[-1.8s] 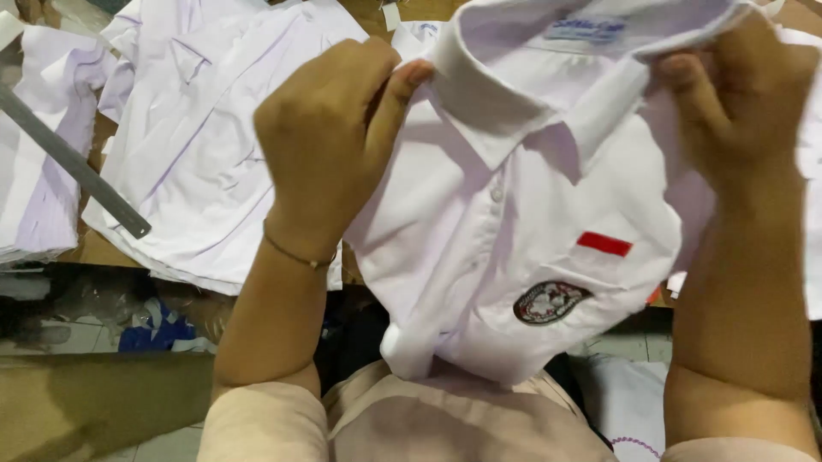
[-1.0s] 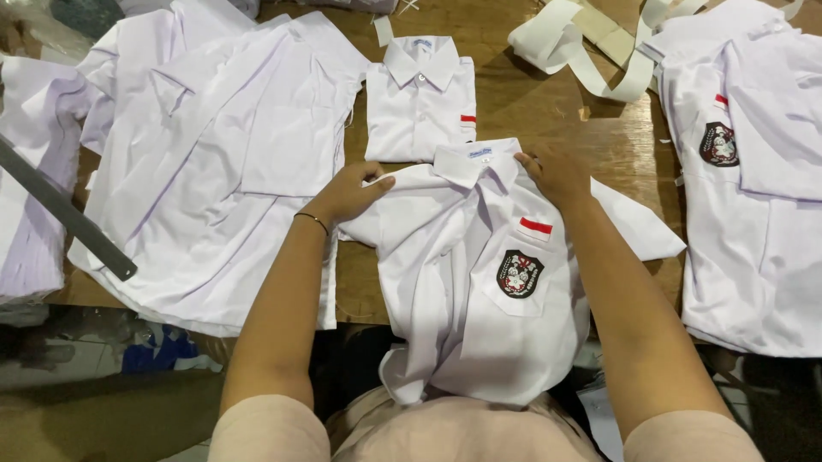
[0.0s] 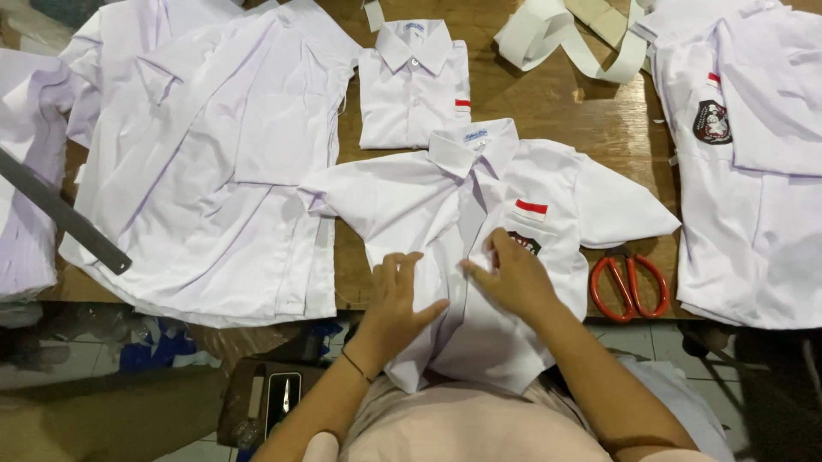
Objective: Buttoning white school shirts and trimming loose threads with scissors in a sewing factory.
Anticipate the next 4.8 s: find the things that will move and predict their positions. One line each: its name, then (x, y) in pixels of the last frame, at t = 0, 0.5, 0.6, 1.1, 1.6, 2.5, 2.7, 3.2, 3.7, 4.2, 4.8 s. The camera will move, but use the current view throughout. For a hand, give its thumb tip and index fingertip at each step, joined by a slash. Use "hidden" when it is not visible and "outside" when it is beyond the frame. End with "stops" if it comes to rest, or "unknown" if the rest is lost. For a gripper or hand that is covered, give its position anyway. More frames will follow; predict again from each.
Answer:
white school shirt with flag patch and badge: (469, 250) (474, 263) (476, 267) (488, 276) (487, 277) (479, 271) stops
left hand: (450, 298)/(421, 255) (412, 300)/(418, 274) (409, 304)/(413, 267) (462, 333)/(450, 314) (475, 285)/(461, 254) (466, 226)/(463, 209) (467, 226)/(464, 218) (464, 225)/(466, 220) (467, 222)/(463, 220) stops
right hand: (463, 268)/(486, 257) (490, 299)/(498, 301) (507, 296)/(521, 307) (529, 334)/(547, 334) (476, 245)/(488, 229) (484, 208)/(491, 210) (487, 207)/(492, 212) (488, 205)/(490, 210) (481, 222)/(483, 218) (479, 214)/(481, 212) (474, 223)/(480, 217)

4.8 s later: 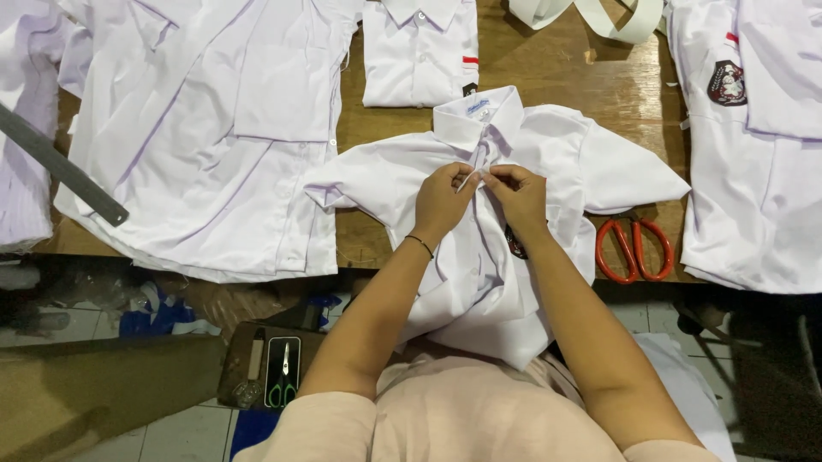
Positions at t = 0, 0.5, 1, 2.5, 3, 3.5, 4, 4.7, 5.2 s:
left hand: (478, 175)/(474, 175) (479, 176)/(475, 174) (480, 177)/(476, 176) (472, 179)/(475, 178) (475, 181)/(477, 178) (477, 179)/(484, 154) (479, 173)/(491, 163) (481, 174)/(481, 168) (484, 173)/(482, 169)

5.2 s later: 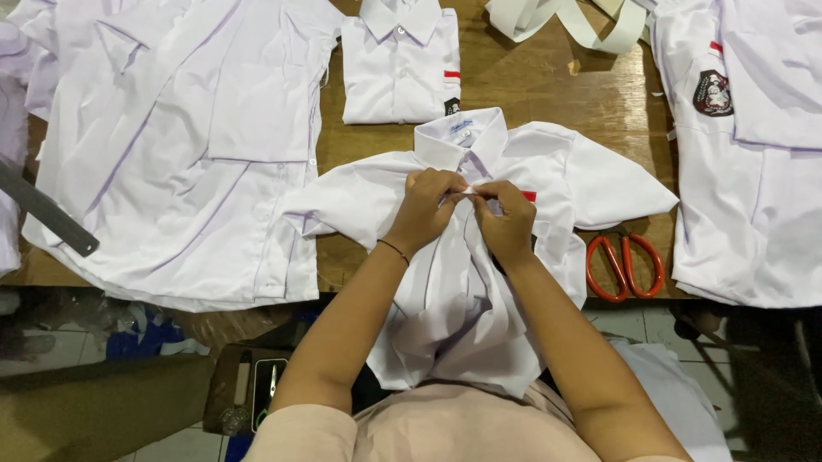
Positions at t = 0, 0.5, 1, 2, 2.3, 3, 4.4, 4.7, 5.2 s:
left hand: (465, 194)/(462, 191) (464, 194)/(462, 194) (468, 193)/(465, 193) (452, 235)/(456, 220) (438, 249)/(448, 234) (441, 243)/(442, 235) (459, 245)/(462, 242) stops
right hand: (469, 192)/(474, 189) (470, 190)/(472, 193) (471, 187)/(472, 187) (463, 271)/(476, 230) (490, 252)/(481, 238) (482, 239)/(487, 241) (476, 242)/(471, 242) (468, 248)/(467, 247) (471, 252)/(476, 249)

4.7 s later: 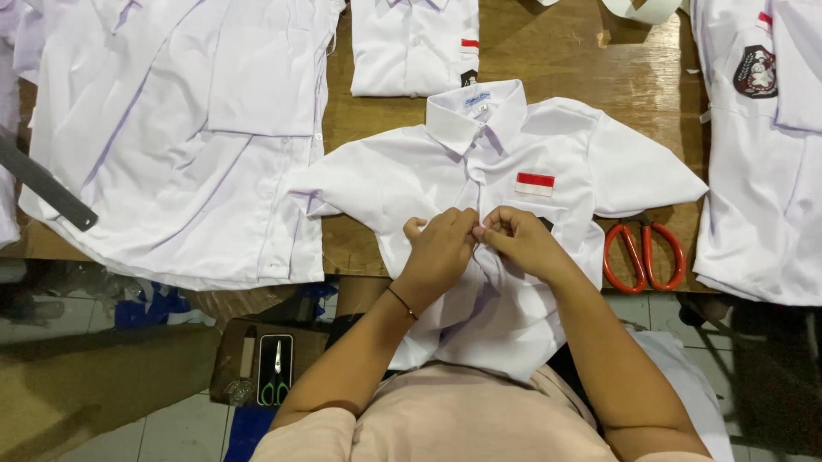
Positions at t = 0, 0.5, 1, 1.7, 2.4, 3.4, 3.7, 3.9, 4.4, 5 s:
left hand: (469, 232)/(472, 231) (470, 236)/(475, 233) (477, 235)/(478, 225) (477, 230)/(472, 220) (477, 224)/(474, 216) (479, 215)/(478, 229) (488, 218)/(483, 230) (483, 216)/(483, 227) (490, 216)/(485, 213) (390, 130)/(387, 133)
right hand: (483, 235)/(482, 234) (486, 239)/(491, 236) (482, 227)/(489, 220) (486, 228)/(488, 223) (484, 231)/(485, 226) (497, 215)/(495, 224) (497, 212)/(497, 217) (496, 211)/(493, 214) (489, 214)/(490, 211) (550, 114)/(545, 107)

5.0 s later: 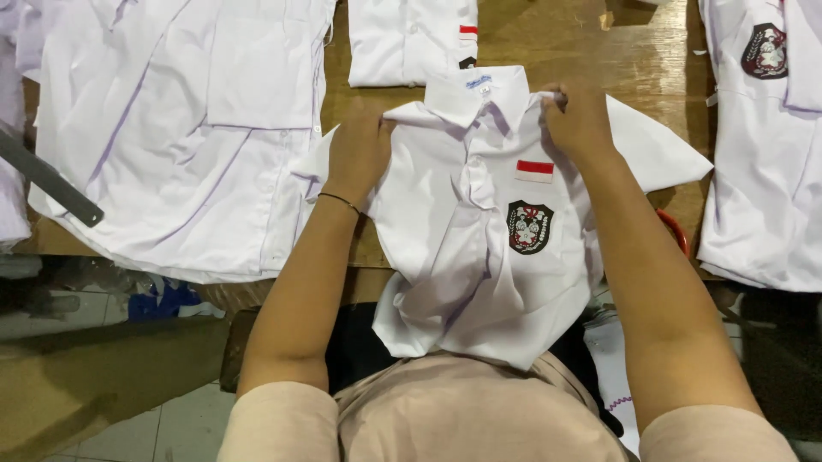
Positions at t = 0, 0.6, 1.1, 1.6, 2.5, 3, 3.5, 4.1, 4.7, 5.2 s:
white school shirt with flag patch and badge: (480, 216) (462, 174) stops
left hand: (386, 120)/(383, 123) (412, 115)/(404, 72) (445, 237)/(426, 206) (432, 226)/(430, 209) (446, 222)/(445, 211) (458, 223)/(457, 215) (455, 224)/(452, 218) stops
right hand: (548, 101)/(542, 93) (517, 98)/(522, 80) (471, 228)/(469, 208) (454, 235)/(464, 223) (488, 237)/(494, 221) (490, 221)/(490, 202) (487, 210)/(488, 209) (471, 221)/(476, 217) (470, 226)/(476, 221) (468, 224)/(473, 223)

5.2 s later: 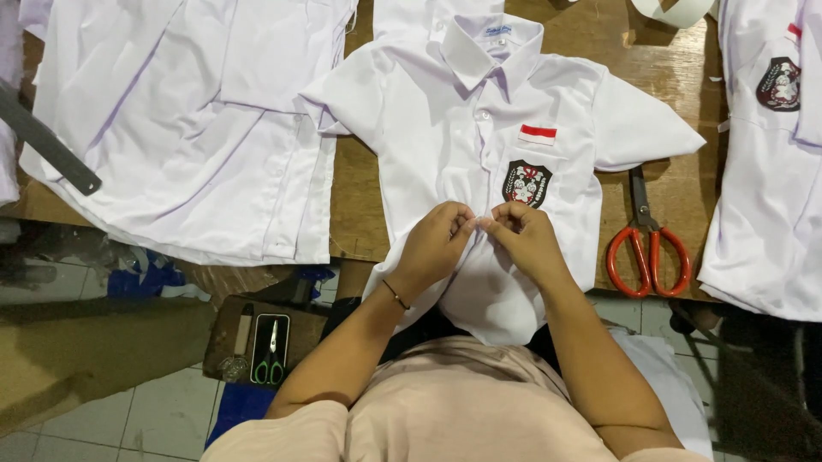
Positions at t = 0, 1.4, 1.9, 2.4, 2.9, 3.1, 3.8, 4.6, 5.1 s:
white school shirt with flag patch and badge: (483, 177) (486, 180) (488, 180) (487, 179) (486, 180) (487, 182) (492, 141) (478, 150) (487, 156)
left hand: (474, 220)/(470, 222) (487, 225)/(494, 210) (495, 224)/(492, 223) (491, 215)/(488, 206) (412, 151)/(397, 127) (400, 109)/(379, 67) outside (422, 229)/(424, 202) (429, 229)/(442, 223)
right hand: (481, 226)/(486, 225) (488, 225)/(490, 229) (496, 217)/(501, 223) (493, 212)/(496, 211) (578, 150)/(584, 139) (582, 114)/(598, 85) (634, 3)/(635, 1) (493, 229)/(496, 204) (483, 239)/(478, 215)

